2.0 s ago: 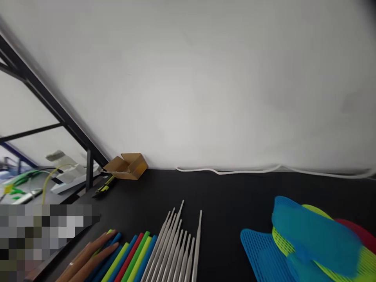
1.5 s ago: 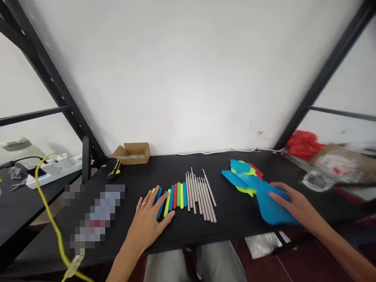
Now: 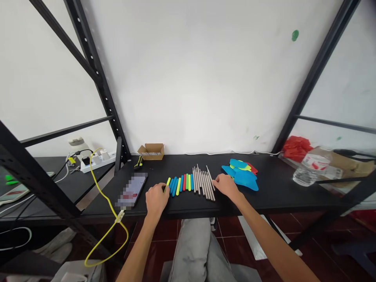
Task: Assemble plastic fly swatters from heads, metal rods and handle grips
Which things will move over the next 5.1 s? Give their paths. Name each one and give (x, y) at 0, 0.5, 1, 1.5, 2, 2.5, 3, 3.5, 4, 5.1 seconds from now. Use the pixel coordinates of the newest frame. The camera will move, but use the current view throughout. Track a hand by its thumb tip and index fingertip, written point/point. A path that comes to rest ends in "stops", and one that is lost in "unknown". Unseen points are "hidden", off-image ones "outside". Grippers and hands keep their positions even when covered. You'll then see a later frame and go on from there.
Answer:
yellow-green handle grip: (168, 183) (168, 181) (199, 186) (199, 187) (200, 190) (195, 192) (183, 188) (183, 188) (183, 187) hidden
metal rod: (211, 179) (222, 170) (226, 174) (226, 176) (223, 177) (212, 182) (200, 174) (199, 176) (199, 176) (211, 187)
yellow-green swatter head: (239, 164) (239, 164) (239, 164) (239, 164) (239, 164) (239, 164) (239, 164) (240, 162) (251, 159) (233, 174)
left hand: (166, 186)/(166, 186) (168, 184)/(167, 186) (198, 188)/(200, 186) (196, 190)/(199, 188) (199, 192)/(204, 188) (202, 191)/(205, 189) (190, 185)/(192, 187) (191, 186)/(191, 189) (191, 186)/(193, 186) (200, 194)/(202, 194)
right hand: (214, 181)/(216, 185) (218, 175)/(219, 179) (221, 173)/(221, 173) (218, 176)/(220, 177) (210, 184)/(210, 184) (213, 179)/(206, 181) (248, 161)/(251, 161) (237, 167)/(245, 155) (248, 159)/(253, 156) (229, 179)/(229, 176)

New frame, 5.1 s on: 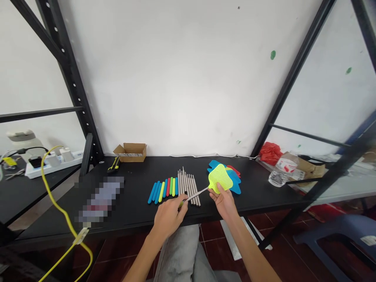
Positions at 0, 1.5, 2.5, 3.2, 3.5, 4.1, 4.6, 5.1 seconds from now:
blue handle grip: (152, 193) (152, 193) (152, 193) (153, 190) (160, 190) (173, 190) (178, 193) (185, 196)
metal rod: (197, 193) (190, 196) (143, 184) stops
metal rod: hidden (197, 191) (196, 187) (211, 180) (207, 181) (208, 184) (208, 185) (206, 188)
yellow-green swatter head: (220, 179) (212, 180) (155, 170) stops
left hand: (186, 201)/(188, 201) (185, 202)/(187, 194) (154, 194)/(151, 195) (158, 196)/(153, 196) (160, 196)/(158, 193) (169, 193)/(171, 191) (173, 194)/(176, 192) (177, 199)/(182, 196)
right hand: (217, 184)/(216, 180) (206, 187)/(205, 185) (200, 194)/(201, 195) (206, 180)/(205, 181) (203, 181)/(202, 182) (212, 181)/(204, 182) (209, 182)/(204, 185) (201, 188)/(196, 189)

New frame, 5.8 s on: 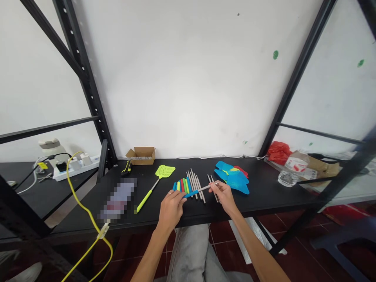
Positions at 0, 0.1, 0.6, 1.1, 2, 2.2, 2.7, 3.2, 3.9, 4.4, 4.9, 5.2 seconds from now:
blue handle grip: (191, 194) (191, 194) (182, 189) (182, 189) (188, 193) (188, 193) (189, 193) (189, 195) (155, 186) (153, 194) (151, 202) (151, 202)
metal rod: (208, 186) (208, 187) (200, 175) (200, 175) (208, 185) (208, 185) (207, 189) (207, 189) (166, 174) (165, 183) stops
metal rod: (213, 179) (213, 179) (213, 179) (213, 179) (213, 179) (213, 179) (213, 179) (213, 179) (213, 179) (213, 179) (217, 184) (220, 188)
blue swatter head: (237, 181) (237, 181) (232, 180) (236, 176) (231, 182) (231, 183) (229, 182) (228, 183) (181, 159) (174, 172) stops
left hand: (185, 197)/(188, 196) (184, 196)/(188, 195) (179, 191)/(182, 189) (180, 192)/(182, 189) (182, 195)/(186, 193) (183, 195)/(186, 193) (182, 195)/(187, 193) (182, 196)/(187, 196) (157, 186)/(158, 184) (165, 192)/(164, 192) (172, 195)/(170, 200) (169, 192)/(168, 195)
right hand: (212, 184)/(209, 186) (212, 184)/(209, 187) (231, 187)/(233, 174) (244, 183)/(241, 178) (235, 180)/(235, 177) (235, 180)/(235, 177) (236, 180)/(236, 176) (234, 181)/(232, 176) (236, 180)/(229, 176) (226, 187)/(226, 186) unknown

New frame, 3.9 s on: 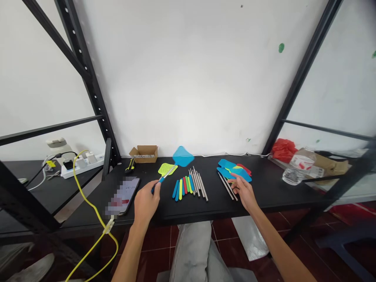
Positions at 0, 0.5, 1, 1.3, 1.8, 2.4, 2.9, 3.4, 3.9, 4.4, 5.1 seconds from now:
blue handle grip: (157, 184) (156, 192) (154, 199) stops
blue handle grip: (175, 189) (175, 189) (175, 189) (172, 184) (199, 190) (200, 190) (203, 196) (198, 191) (194, 188) (194, 190) (197, 190)
metal rod: (169, 172) (167, 181) stops
metal rod: (231, 189) (231, 189) (225, 186) (222, 185) (232, 184) (227, 184) (225, 187) (216, 183) (211, 177) (211, 180) (216, 181)
blue swatter head: (183, 157) (176, 170) stops
left hand: (160, 184)/(160, 182) (167, 190)/(167, 190) (174, 193)/(172, 197) (171, 190)/(170, 192) (191, 194)/(195, 189) (190, 194)/(195, 192) (194, 199)/(199, 196) (191, 194)/(195, 192) stops
right hand: (238, 178)/(232, 174) (229, 185)/(228, 184) unknown

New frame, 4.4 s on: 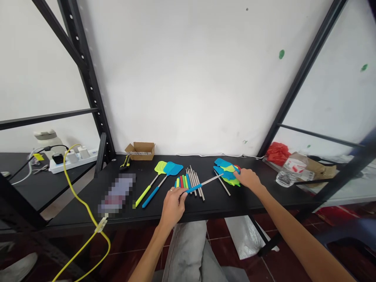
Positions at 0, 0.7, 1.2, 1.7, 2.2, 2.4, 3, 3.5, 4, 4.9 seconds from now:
blue handle grip: (193, 189) (196, 188) (198, 188) (198, 189) (199, 191) (193, 195) (159, 190) (154, 201) stops
blue handle grip: (176, 190) (176, 190) (176, 190) (176, 190) (176, 190) (176, 190) (176, 190) (176, 190) (172, 185) (200, 195)
metal rod: (212, 179) (214, 181) (215, 182) (214, 183) (213, 185) (204, 187) (166, 182) stops
metal rod: (223, 185) (223, 185) (223, 185) (223, 185) (223, 185) (223, 185) (223, 185) (223, 180) (237, 180) (232, 184)
blue swatter head: (232, 172) (239, 172) (238, 174) (237, 175) (234, 175) (224, 177) (177, 168) stops
left hand: (187, 192)/(191, 189) (187, 192)/(192, 190) (188, 192)/(192, 190) (186, 193)/(191, 189) (189, 196)/(194, 193) (191, 196)/(192, 194) (159, 189)/(158, 187) (175, 193)/(173, 192) (170, 192)/(169, 191) (192, 199)/(195, 195)
right hand: (236, 172)/(241, 175) (239, 178)/(241, 179) (239, 180)/(240, 181) (237, 181)/(238, 182) (233, 183)/(232, 185) (230, 183)/(227, 184) (232, 182)/(230, 181) (222, 188)/(223, 188) (227, 183)/(227, 187) (218, 184)/(218, 187)

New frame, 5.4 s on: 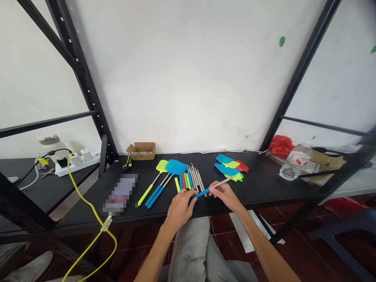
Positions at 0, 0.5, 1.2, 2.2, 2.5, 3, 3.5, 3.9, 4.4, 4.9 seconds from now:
blue handle grip: (201, 194) (195, 185) (193, 184) (193, 186) (167, 178) (158, 184) (154, 188) stops
yellow-green handle grip: (177, 185) (177, 185) (177, 185) (177, 185) (177, 185) (177, 185) (177, 182) (184, 180) (197, 188) (200, 190)
metal rod: (220, 184) (214, 172) (209, 170) (207, 173) (182, 167) (165, 174) stops
metal rod: hidden hidden (201, 184) (201, 184) (201, 184) (201, 184) (211, 176) (220, 176) (221, 176) (217, 178)
blue swatter head: (226, 170) (222, 167) (228, 156) (228, 154) (199, 153) (175, 161) stops
left hand: (195, 197)/(199, 194) (189, 191)/(193, 186) (187, 189)/(190, 184) (187, 190)/(193, 186) (162, 182)/(166, 177) (157, 185)/(158, 182) (179, 191)/(179, 186) (183, 189)/(184, 183) (192, 193)/(198, 187) (194, 195)/(201, 189)
right hand: (212, 187)/(210, 190) (221, 173)/(224, 170) (227, 162)/(227, 162) (222, 164)/(221, 164) (217, 178)/(217, 177) (204, 185)/(208, 187) (211, 181)/(210, 186) (216, 178)/(214, 178) (217, 177)/(216, 178) (209, 186)/(205, 185)

